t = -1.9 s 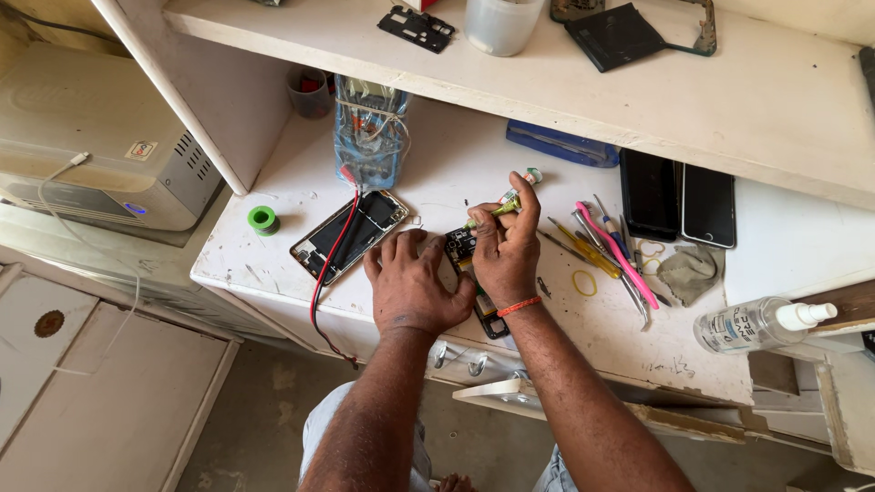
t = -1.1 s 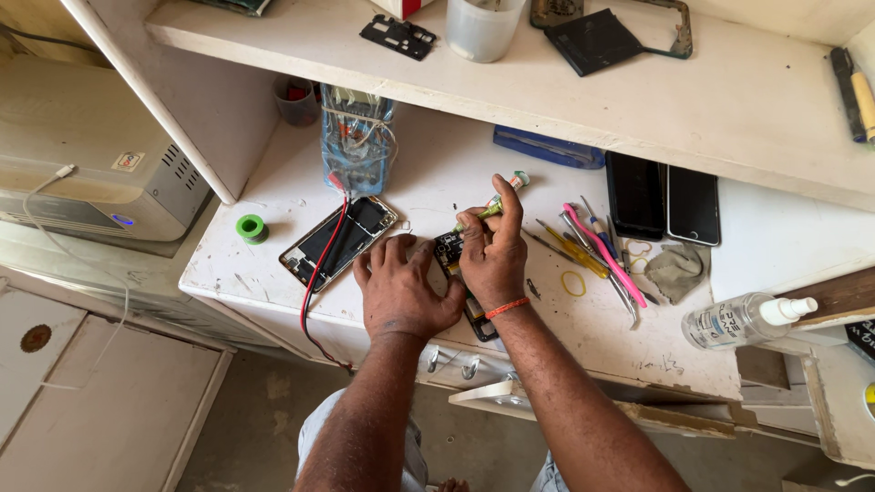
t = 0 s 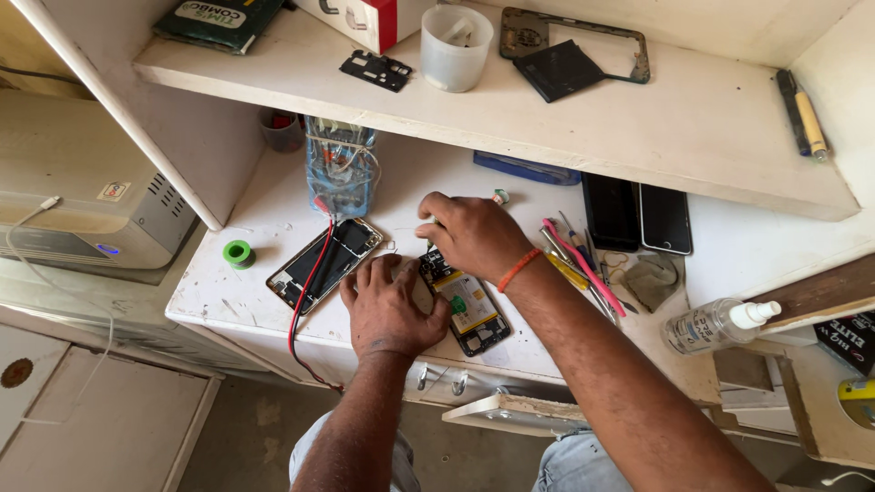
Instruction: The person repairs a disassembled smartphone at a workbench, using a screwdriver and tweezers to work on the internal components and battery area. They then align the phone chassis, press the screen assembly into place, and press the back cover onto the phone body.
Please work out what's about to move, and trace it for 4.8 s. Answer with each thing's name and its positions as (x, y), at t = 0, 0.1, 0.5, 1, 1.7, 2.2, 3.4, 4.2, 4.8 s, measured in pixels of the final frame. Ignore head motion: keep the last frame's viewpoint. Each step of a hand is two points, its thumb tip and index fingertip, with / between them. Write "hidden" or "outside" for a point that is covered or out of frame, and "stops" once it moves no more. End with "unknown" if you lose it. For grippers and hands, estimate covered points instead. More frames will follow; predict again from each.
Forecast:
yellow-green precision screwdriver: (432, 228) (433, 226) (425, 227) (419, 228) (422, 221) (411, 222) (533, 245) (524, 264) (467, 232)
left hand: (440, 301)/(414, 263) (438, 301)/(412, 264) (436, 302)/(410, 268) (432, 304)/(406, 271) (425, 300)/(398, 268) (421, 297)/(396, 264) (408, 292)/(383, 248) (402, 283)/(376, 239) (411, 287)/(384, 246)
right hand: (420, 230)/(427, 214) (416, 231)/(424, 213) (415, 234)/(422, 216) (410, 236)/(414, 212) (397, 233)/(411, 205) (398, 230)/(407, 207) (513, 241)/(536, 241) (517, 270)/(515, 253) (457, 238)/(465, 235)

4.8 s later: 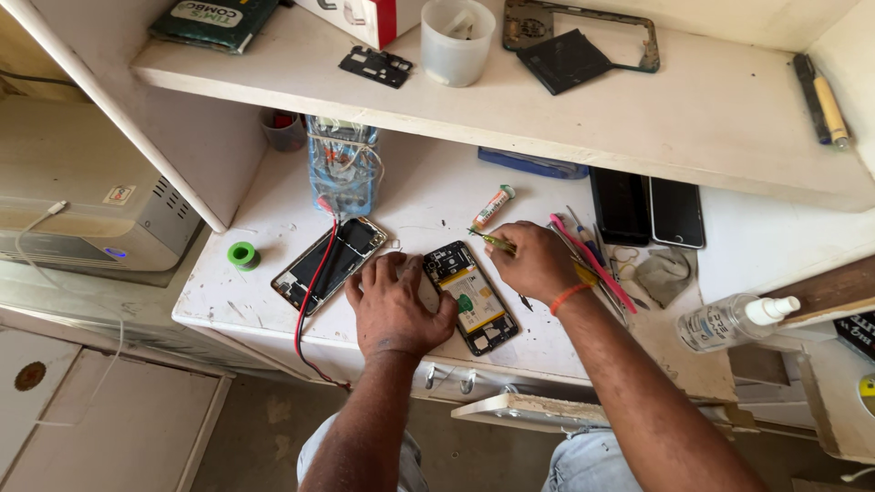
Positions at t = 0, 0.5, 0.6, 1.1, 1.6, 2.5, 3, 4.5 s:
yellow-green precision screwdriver: (496, 242) (476, 236) (474, 237) (501, 218) (470, 227) (486, 231) (491, 227) (500, 220)
orange flux syringe with green cap: (494, 206) (482, 207) (477, 205) (449, 194) stops
left hand: (446, 299)/(418, 261) (451, 306)/(424, 267) (453, 308)/(426, 267) (454, 307)/(425, 267) (453, 306)/(425, 265) (454, 304)/(425, 265) (464, 304)/(434, 265) (468, 302)/(437, 264)

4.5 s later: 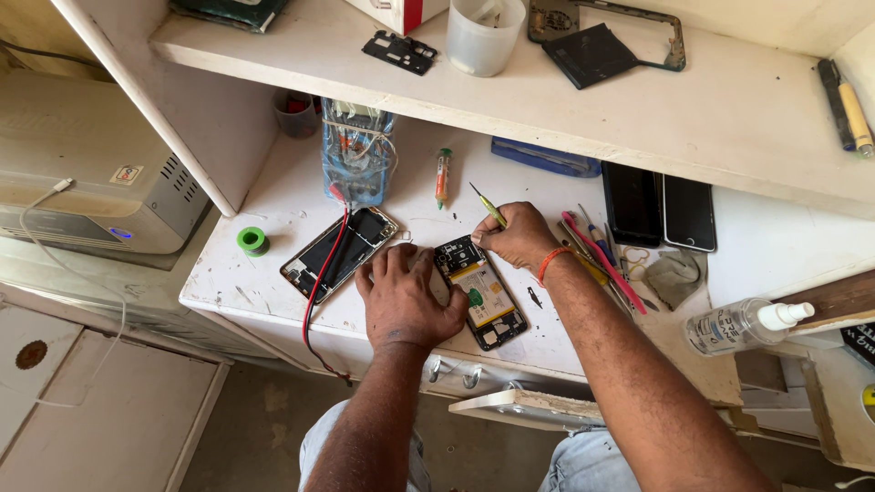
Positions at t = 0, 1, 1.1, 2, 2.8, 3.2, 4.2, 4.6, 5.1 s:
yellow-green precision screwdriver: (494, 210) (497, 212) (499, 210) (482, 230) (488, 217) stops

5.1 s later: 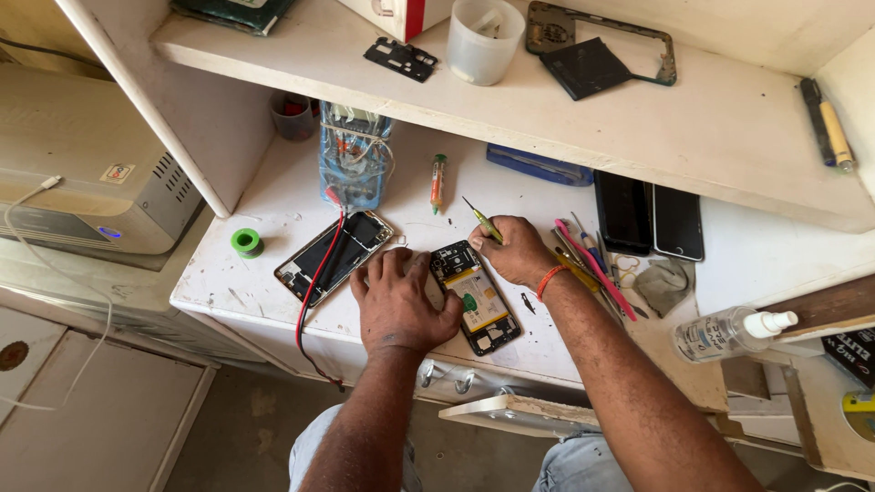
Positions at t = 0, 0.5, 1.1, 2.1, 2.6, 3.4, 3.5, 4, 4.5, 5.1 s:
yellow-green precision screwdriver: (487, 224) (488, 225) (492, 224) (488, 223) (490, 222) (499, 213) (506, 206) (514, 223) (524, 204) (512, 219)
right hand: (473, 241)/(475, 245) (475, 243)/(478, 244) (472, 244)/(475, 241) (470, 244)/(474, 241) (473, 241)/(474, 242) (505, 230)/(498, 200) (505, 223)/(501, 201) (503, 224)/(497, 198) (512, 208)/(532, 178) (500, 225)/(543, 188)

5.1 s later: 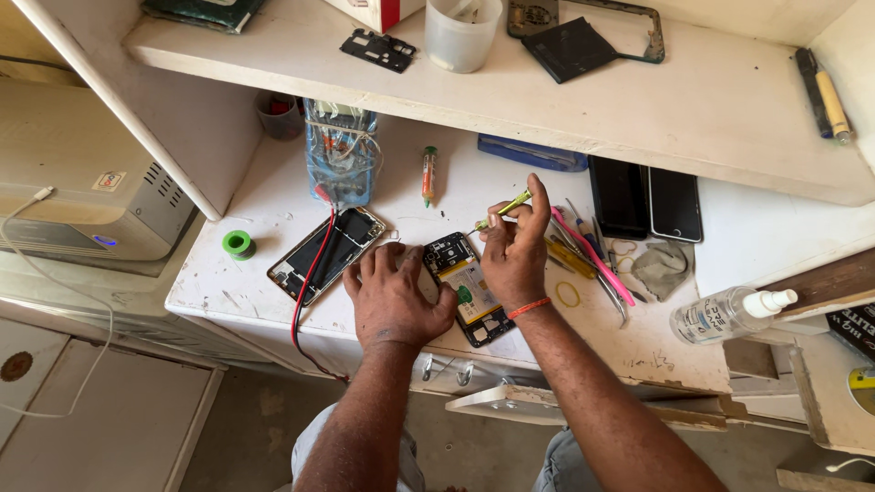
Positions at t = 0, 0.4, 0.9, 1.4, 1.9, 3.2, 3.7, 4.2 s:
yellow-green precision screwdriver: (505, 210) (502, 215) (498, 216) (499, 216) (489, 203) (478, 209) (472, 210) (470, 213)
right hand: (493, 217)/(534, 177) (492, 221)/(529, 186) (490, 223)/(523, 187) (490, 224)/(522, 187) (473, 213)/(490, 176) (462, 207)/(475, 195) (459, 208)/(468, 187) (466, 213)/(459, 183)

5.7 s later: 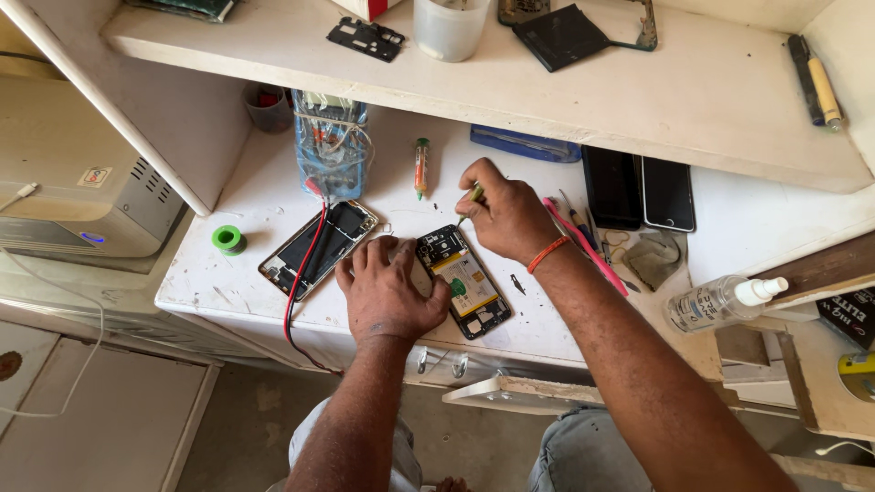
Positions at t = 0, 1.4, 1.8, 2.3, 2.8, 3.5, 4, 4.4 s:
yellow-green precision screwdriver: (470, 200) (541, 234) (536, 231) (538, 237) (547, 240) (556, 290) (559, 259) (559, 259)
slim metal blade tool: hidden (510, 228) (510, 228) (510, 228) (523, 231) (537, 223) stops
left hand: (438, 284)/(410, 243) (390, 268)/(391, 240) (391, 272)/(384, 268) (395, 282)/(385, 282) (401, 290)/(392, 288) (402, 293)/(393, 293) (418, 290)/(392, 285) (434, 293)/(393, 284)
right hand: (460, 204)/(470, 186) (551, 257)/(551, 230) (544, 259)/(543, 231) (550, 269)/(553, 239) (554, 257)/(568, 242) (542, 296)/(551, 289) (509, 280)/(506, 269) (465, 279)/(475, 278)

